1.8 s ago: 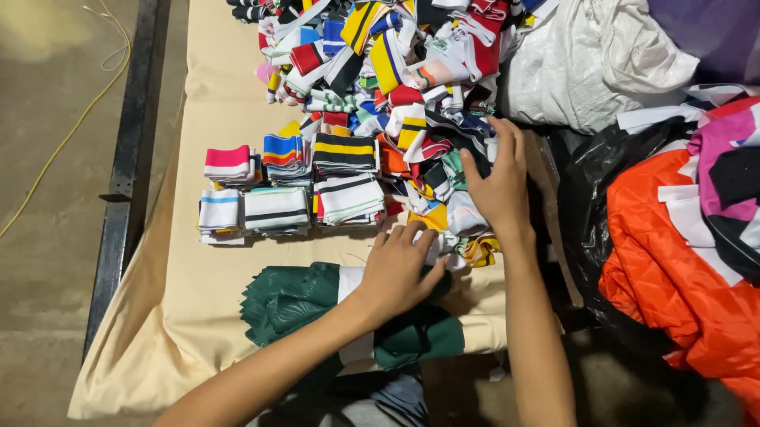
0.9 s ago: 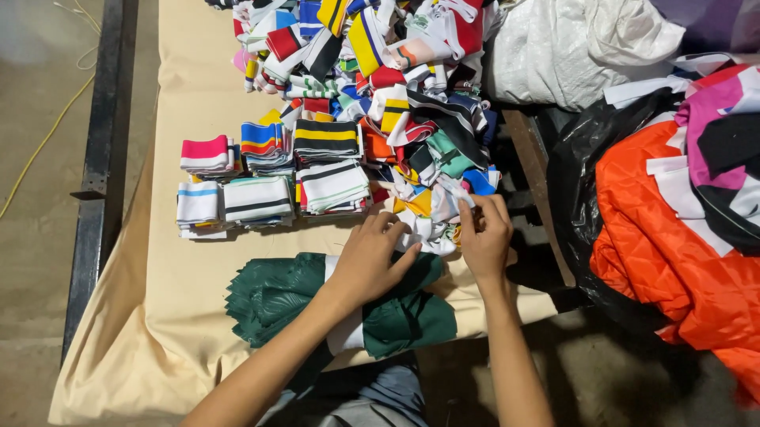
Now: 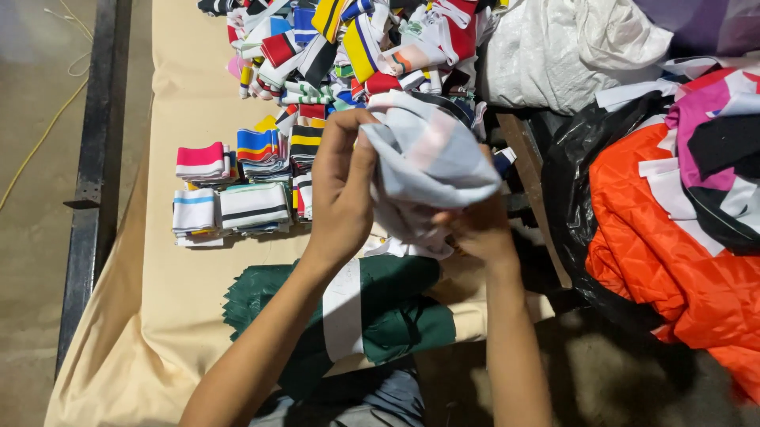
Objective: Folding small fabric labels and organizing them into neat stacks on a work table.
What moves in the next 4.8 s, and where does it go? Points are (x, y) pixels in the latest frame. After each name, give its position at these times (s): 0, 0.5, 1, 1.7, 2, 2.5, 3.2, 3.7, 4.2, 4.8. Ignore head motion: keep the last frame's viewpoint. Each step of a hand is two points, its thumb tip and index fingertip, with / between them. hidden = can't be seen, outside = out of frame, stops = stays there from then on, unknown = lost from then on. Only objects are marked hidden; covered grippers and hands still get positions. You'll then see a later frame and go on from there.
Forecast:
pale blue cloth with pink stripes: (423, 164) (418, 172) (492, 189) (498, 170) (525, 195) (573, 196) (670, 106) stops
left hand: (361, 133)/(377, 126) (366, 130)/(374, 124) (481, 224)/(480, 193) (491, 210)/(489, 169) (504, 208)/(476, 179) (633, 210)/(617, 166) (689, 158)/(693, 145) (408, 262)/(403, 240) (423, 237)/(412, 233) (426, 244)/(418, 248)
right hand: (476, 175)/(462, 175) (450, 184)/(453, 162) (541, 134)/(490, 124) (532, 186)/(494, 166) (539, 203)/(528, 190) (629, 249)/(620, 234) (759, 158)/outside (440, 241)/(453, 219) (442, 185)/(451, 171) (415, 152)/(419, 132)

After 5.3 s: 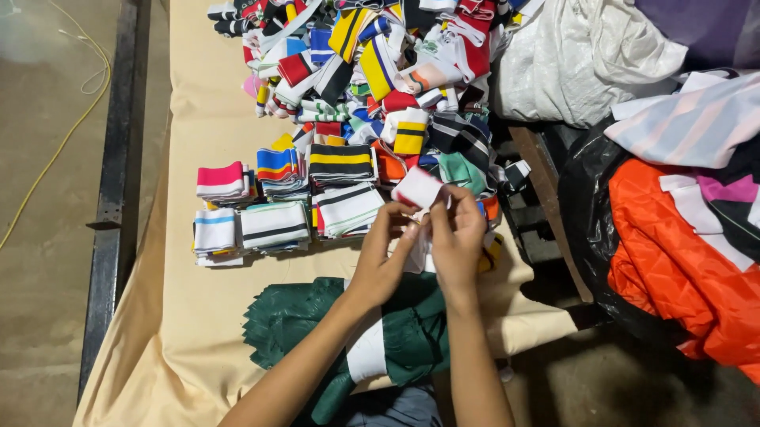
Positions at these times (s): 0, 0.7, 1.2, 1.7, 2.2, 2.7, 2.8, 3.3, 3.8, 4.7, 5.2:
red fabric strip with white stripe: (418, 190) (439, 210) (433, 178) (434, 209) (431, 173) (414, 234) (413, 240) (391, 243) (354, 278) (365, 270) (362, 254)
left hand: (416, 226)/(417, 211) (412, 218)/(409, 192) (434, 231)/(430, 255) (425, 175)/(431, 222) (374, 208)/(431, 213) (415, 222)/(437, 235) (419, 205)/(436, 221) (397, 237)/(394, 254) (357, 275)/(366, 231) (357, 291)/(351, 267) (347, 276)/(347, 271)
right hand: (436, 194)/(435, 189) (428, 206)/(433, 214) (469, 156)/(474, 143) (430, 241)/(420, 234) (467, 135)/(452, 115) (459, 155)/(438, 179) (454, 179)/(439, 208) (415, 227)/(409, 236) (390, 266)/(400, 256) (367, 263)/(373, 303) (370, 253)/(366, 278)

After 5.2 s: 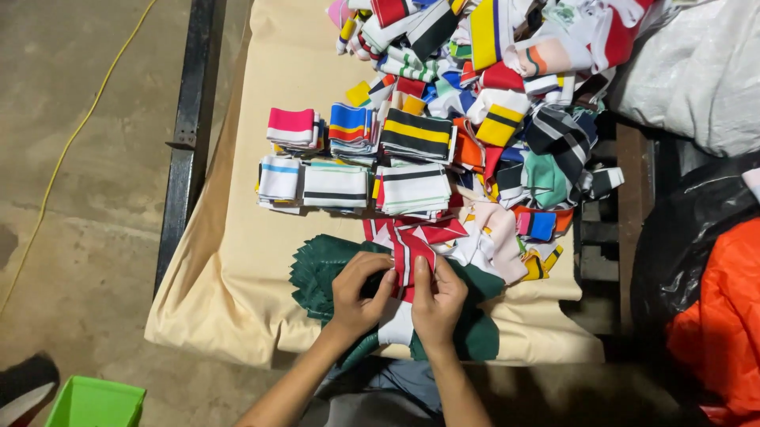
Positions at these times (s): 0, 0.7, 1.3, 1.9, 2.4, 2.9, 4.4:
red fabric strip with white stripe: (411, 247) (407, 276) (418, 308) (407, 288) (404, 290) (407, 283) (399, 273)
left hand: (392, 269)/(393, 264) (388, 280)/(392, 276) (395, 307)/(384, 278) (386, 306)/(385, 280) (385, 305)/(391, 294) (395, 312)/(391, 293) (265, 304)/(267, 305)
right hand: (420, 253)/(410, 275) (420, 272)/(407, 279) (440, 334)/(447, 296) (407, 308)/(410, 276) (409, 310)/(411, 282) (406, 311)/(406, 287) (554, 256)/(542, 218)

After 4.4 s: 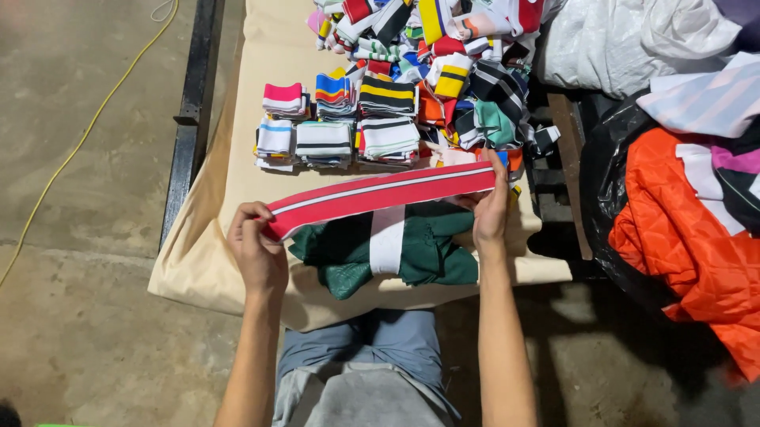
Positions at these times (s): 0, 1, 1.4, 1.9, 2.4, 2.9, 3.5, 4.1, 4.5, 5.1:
red fabric strip with white stripe: (380, 195) (415, 185) (383, 193) (378, 192) (401, 190) (395, 200) (379, 200) (390, 217) (360, 218) (380, 175)
left hand: (267, 221)/(269, 221) (375, 188)/(373, 179) (373, 198)/(361, 172) (365, 186)/(357, 174) (348, 198)/(341, 185) (338, 200)/(326, 188) (368, 193)/(361, 187) (370, 204)/(360, 179) (354, 215)/(348, 190) (357, 173)/(346, 157)
right hand: (504, 171)/(492, 151) (443, 176)/(449, 171) (392, 197)/(392, 191) (388, 214)/(381, 213) (443, 165)/(430, 161) (455, 183)/(452, 183) (374, 196)/(377, 192) (420, 193)/(396, 199) (380, 209)/(386, 194) (397, 165)/(400, 174)

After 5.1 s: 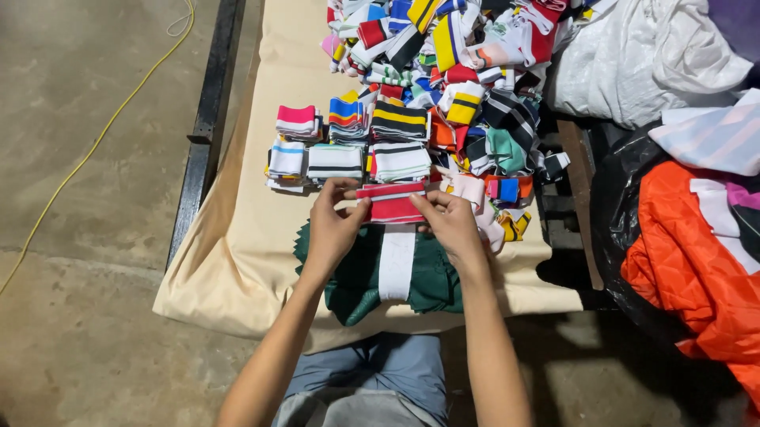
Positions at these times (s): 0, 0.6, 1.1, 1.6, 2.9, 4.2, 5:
red fabric strip with white stripe: (392, 203) (410, 158) (410, 164) (397, 159) stops
white label with yellow and black stripes: (462, 103) (462, 103) (462, 103) (462, 103) (470, 97) (474, 116) (474, 116)
mint green fabric piece: (505, 149) (505, 149) (505, 149) (505, 149) (505, 149) (528, 144) (516, 158)
left hand: (368, 199)/(358, 183) (398, 174)/(400, 149) (390, 178)/(405, 157) (435, 222)/(435, 214) (430, 218)/(423, 225) (443, 217)/(438, 212) (508, 167)/(473, 145)
right hand: (409, 193)/(411, 201) (427, 155)/(437, 157) (418, 170)/(424, 175) (447, 208)/(473, 191) (457, 128)/(454, 107) (523, 152)/(559, 146) (534, 168)/(559, 157)

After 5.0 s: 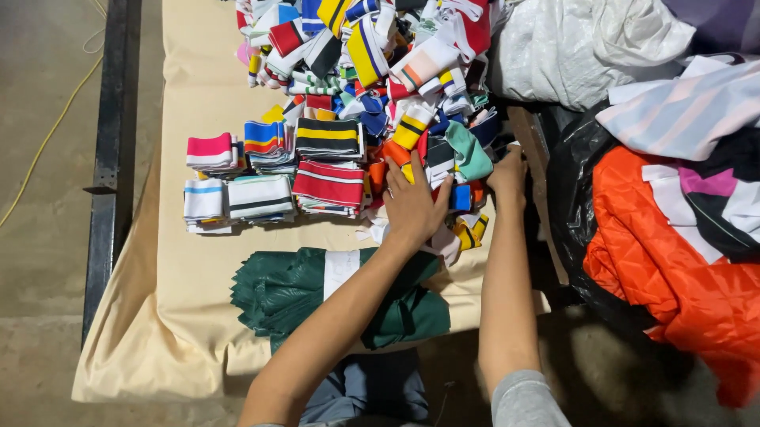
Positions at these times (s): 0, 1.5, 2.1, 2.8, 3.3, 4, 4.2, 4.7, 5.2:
black fabric strip with white stripes: hidden hidden (500, 173) (504, 162) (508, 146) (443, 176) (427, 213) (421, 232) (421, 232)
pale pink label with orange stripe: hidden hidden hidden hidden hidden (403, 196) (398, 222) (328, 280) (329, 292)
left hand: (450, 176)/(412, 153) (425, 172)/(403, 147) (473, 207)/(477, 168) (480, 167)/(489, 152) (489, 156)/(488, 154) (411, 194)/(409, 190) (389, 217)/(388, 220) (332, 262)/(333, 279) (333, 297)/(330, 307)
right hand: (487, 162)/(511, 146) (407, 183)/(404, 159) (494, 180)/(509, 166) (500, 154)/(497, 163) (508, 156)/(502, 157) (451, 179)/(455, 160) (429, 209)/(430, 191) (336, 274)/(333, 252) (346, 267)/(344, 266)

